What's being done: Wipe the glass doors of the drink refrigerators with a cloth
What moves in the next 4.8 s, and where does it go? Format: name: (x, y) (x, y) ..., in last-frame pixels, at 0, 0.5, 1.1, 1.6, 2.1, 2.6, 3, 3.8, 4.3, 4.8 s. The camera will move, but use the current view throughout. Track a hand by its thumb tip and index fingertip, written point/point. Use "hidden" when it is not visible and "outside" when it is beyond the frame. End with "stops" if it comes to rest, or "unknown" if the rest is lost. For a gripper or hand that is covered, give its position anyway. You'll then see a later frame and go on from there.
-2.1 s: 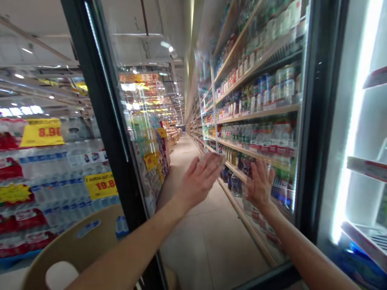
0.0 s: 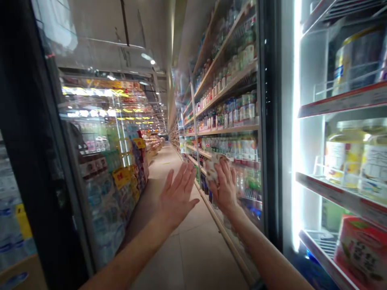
small white cloth: (216, 166) (221, 193) (241, 184) (210, 200) (228, 181) (247, 158) (250, 146) (221, 130) (194, 120) (202, 107)
left hand: (200, 199)/(198, 171) (198, 196)/(194, 171) (198, 196)/(195, 171) (199, 195)/(195, 172) (196, 194)/(193, 171) (189, 182)/(185, 160) (188, 172)/(182, 150) (186, 150)/(179, 125) (180, 135)/(171, 111) (167, 124)/(157, 99)
right hand: (216, 181)/(221, 165) (222, 203)/(221, 189) (238, 192)/(245, 178) (221, 203)/(217, 191) (228, 189)/(226, 178) (238, 171)/(240, 157) (244, 157)/(247, 144) (225, 140)/(221, 127) (205, 132)/(197, 117) (212, 120)/(206, 106)

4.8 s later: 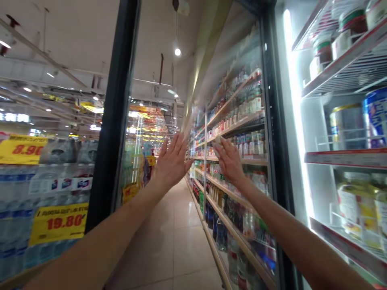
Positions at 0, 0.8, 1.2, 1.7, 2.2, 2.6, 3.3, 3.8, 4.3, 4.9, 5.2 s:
small white cloth: (218, 144) (233, 125) (225, 123) (200, 125) (199, 145) (217, 150) (239, 174) (257, 185) (259, 190) (229, 214) (258, 210)
left hand: (191, 157)/(187, 138) (179, 154)/(174, 135) (149, 147)/(146, 125) (144, 155)/(144, 135) (167, 171)/(162, 151) (183, 187)/(179, 165) (199, 199)/(197, 178) (205, 211)/(205, 189) (204, 220)/(204, 197) (202, 225)/(203, 203) (202, 227)/(203, 204)
right hand: (226, 156)/(222, 144) (227, 137)/(229, 126) (213, 134)/(213, 121) (194, 140)/(192, 125) (201, 162)/(196, 149) (215, 167)/(210, 153) (235, 189)/(234, 175) (247, 200)/(250, 185) (247, 206)/(251, 191) (231, 229)/(228, 215) (246, 224)/(250, 210)

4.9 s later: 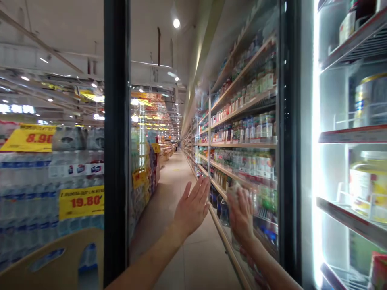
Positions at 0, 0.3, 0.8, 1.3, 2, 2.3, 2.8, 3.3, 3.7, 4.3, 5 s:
small white cloth: (235, 193) (265, 190) (256, 191) (203, 154) (146, 116) (144, 191) (188, 204) (202, 206) (215, 205) (257, 198) (229, 201)
left hand: (210, 203)/(211, 183) (210, 204)/(211, 184) (210, 205)/(211, 186) (180, 199)/(176, 176) (118, 184)/(102, 157) (127, 198)/(115, 171) (173, 213)/(173, 191) (187, 215)/(187, 195) (193, 215)/(192, 195) (200, 219)/(193, 196) (200, 218)/(193, 197)
right hand: (237, 206)/(235, 194) (252, 202)/(257, 190) (249, 201)/(253, 188) (207, 172)/(197, 161) (151, 141)/(133, 129) (156, 197)/(139, 194) (200, 205)/(183, 202) (213, 211)/(198, 206) (224, 215)/(215, 206) (246, 207)/(250, 194) (232, 213)/(226, 203)

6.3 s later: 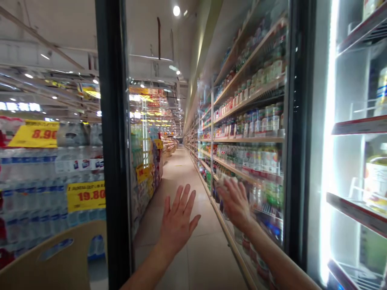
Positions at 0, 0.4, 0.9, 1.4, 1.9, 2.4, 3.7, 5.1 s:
small white cloth: (226, 184) (216, 181) (230, 165) (220, 149) (209, 186) (178, 205) (200, 190) (234, 142)
left hand: (201, 213)/(195, 192) (199, 197)/(194, 175) (199, 196)/(194, 174) (186, 204)/(184, 183) (208, 199)/(210, 182) (182, 208)/(190, 192) (201, 199)/(208, 185) (238, 164)/(244, 154)
right hand: (229, 196)/(222, 186) (223, 189)/(215, 180) (228, 179)/(224, 168) (216, 172)/(210, 157) (207, 208)/(207, 191) (219, 201)/(217, 187) (228, 197)/(225, 183) (271, 193)/(274, 177)

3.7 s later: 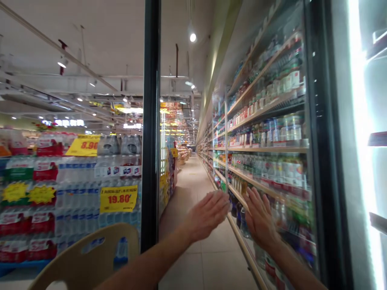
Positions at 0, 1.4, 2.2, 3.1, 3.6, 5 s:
small white cloth: (220, 199) (252, 153) (284, 169) (265, 188) (234, 157) (200, 167)
left hand: (221, 208)/(228, 194) (257, 174)/(263, 164) (289, 185)/(294, 176) (265, 191)/(272, 184) (237, 179)/(246, 169) (199, 180)/(209, 169)
right hand: (248, 208)/(246, 193) (298, 207)/(299, 190) (310, 201)/(314, 184) (291, 194)/(295, 178) (271, 186)/(274, 170) (245, 189)/(244, 172)

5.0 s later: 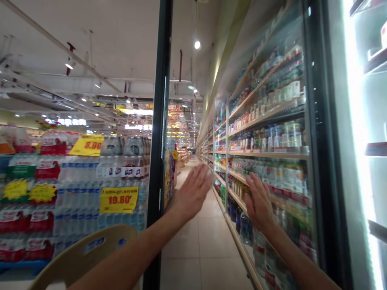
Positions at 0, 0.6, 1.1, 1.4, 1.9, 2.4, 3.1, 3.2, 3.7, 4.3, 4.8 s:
small white cloth: (205, 172) (222, 156) (249, 167) (253, 164) (273, 180) (294, 214) (270, 199) (265, 210) (231, 188) (197, 196) (207, 175)
left hand: (204, 184)/(213, 174) (227, 176)/(233, 165) (248, 181)/(255, 172) (256, 185)/(263, 176) (275, 190)/(280, 182) (298, 218)/(302, 213) (269, 211)/(276, 205) (263, 218)/(272, 213) (228, 205)/(239, 198) (191, 207)/(204, 197) (206, 196)/(207, 175)
right hand: (247, 194)/(248, 177) (262, 199)/(263, 182) (276, 203)/(277, 186) (282, 203)/(286, 187) (303, 207)/(307, 190) (321, 213)/(324, 195) (309, 210)/(311, 191) (306, 207)/(307, 188) (278, 204)/(279, 186) (244, 210)/(243, 192) (207, 205)/(205, 187)

